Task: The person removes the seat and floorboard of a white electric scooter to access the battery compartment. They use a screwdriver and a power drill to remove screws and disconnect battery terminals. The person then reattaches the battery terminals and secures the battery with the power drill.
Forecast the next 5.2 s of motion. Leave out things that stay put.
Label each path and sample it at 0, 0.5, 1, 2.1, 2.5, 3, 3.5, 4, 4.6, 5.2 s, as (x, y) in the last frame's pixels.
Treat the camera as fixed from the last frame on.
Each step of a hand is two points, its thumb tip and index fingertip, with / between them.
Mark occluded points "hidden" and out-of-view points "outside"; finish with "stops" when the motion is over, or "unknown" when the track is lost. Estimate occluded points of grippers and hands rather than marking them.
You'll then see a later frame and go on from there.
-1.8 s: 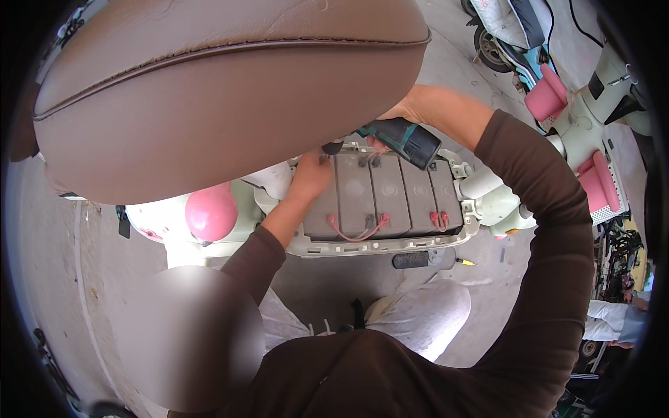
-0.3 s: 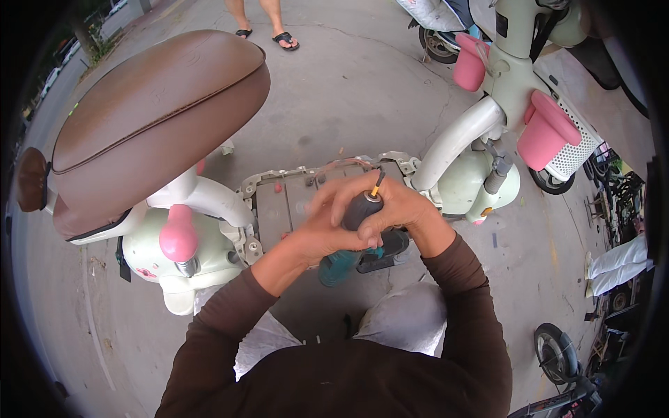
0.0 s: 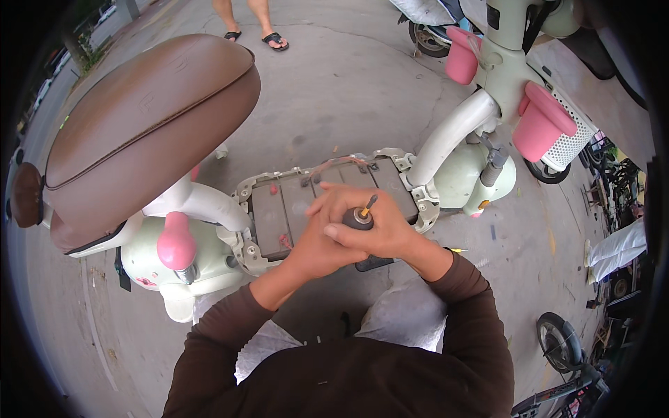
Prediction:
teal and black cordless drill: (359, 228) (376, 283) (376, 300) (352, 309) (343, 283) (337, 228) (329, 166) (317, 164) (300, 159) (327, 145)
left hand: (368, 245)/(364, 214) (397, 283)/(405, 247) (386, 309)/(391, 291) (341, 283)/(336, 261) (341, 268)/(340, 255) (301, 182)/(319, 193) (281, 213)/(283, 206) (285, 218)/(284, 213) stops
right hand: (332, 235)/(340, 231) (381, 310)/(370, 287) (354, 314)/(362, 305) (322, 334)/(328, 317) (328, 287)/(326, 249) (349, 236)/(341, 207) (328, 189)/(332, 188) (320, 185)/(322, 181) (308, 174)/(310, 170) (287, 163)/(294, 162)

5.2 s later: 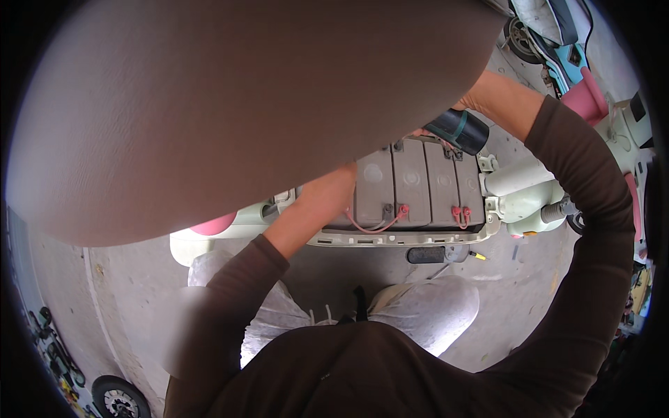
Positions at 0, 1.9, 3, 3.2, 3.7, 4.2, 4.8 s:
teal and black cordless drill: (450, 125) (437, 296) (449, 272) (439, 280) (417, 270) (408, 250) (442, 220)
left hand: (348, 179)/(344, 172) (457, 295)/(462, 273) (445, 297)/(469, 251) (439, 296)/(458, 254) (449, 250)/(446, 237) (400, 183)/(410, 201) (342, 201)/(340, 196)
right hand: (393, 125)/(397, 124) (464, 282)/(438, 249) (436, 306)/(429, 274) (425, 301)/(430, 279) (440, 294)/(449, 207) (430, 257)/(426, 219) (437, 254)/(428, 226)

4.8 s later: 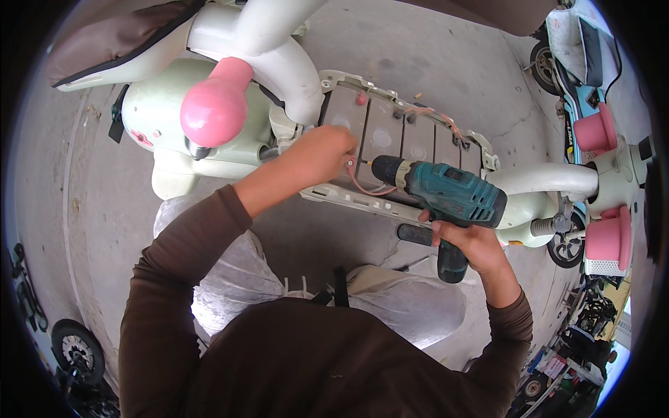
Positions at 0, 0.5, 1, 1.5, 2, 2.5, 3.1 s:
teal and black cordless drill: (447, 195) (438, 187) (398, 122) (406, 120) (406, 120) (482, 100) (503, 245)
right hand: (437, 228)/(431, 199) (430, 217)/(425, 198) (422, 165)/(416, 150) (418, 168)/(421, 162) (405, 161)/(409, 162) (475, 172)/(466, 160) (500, 240)/(522, 233)

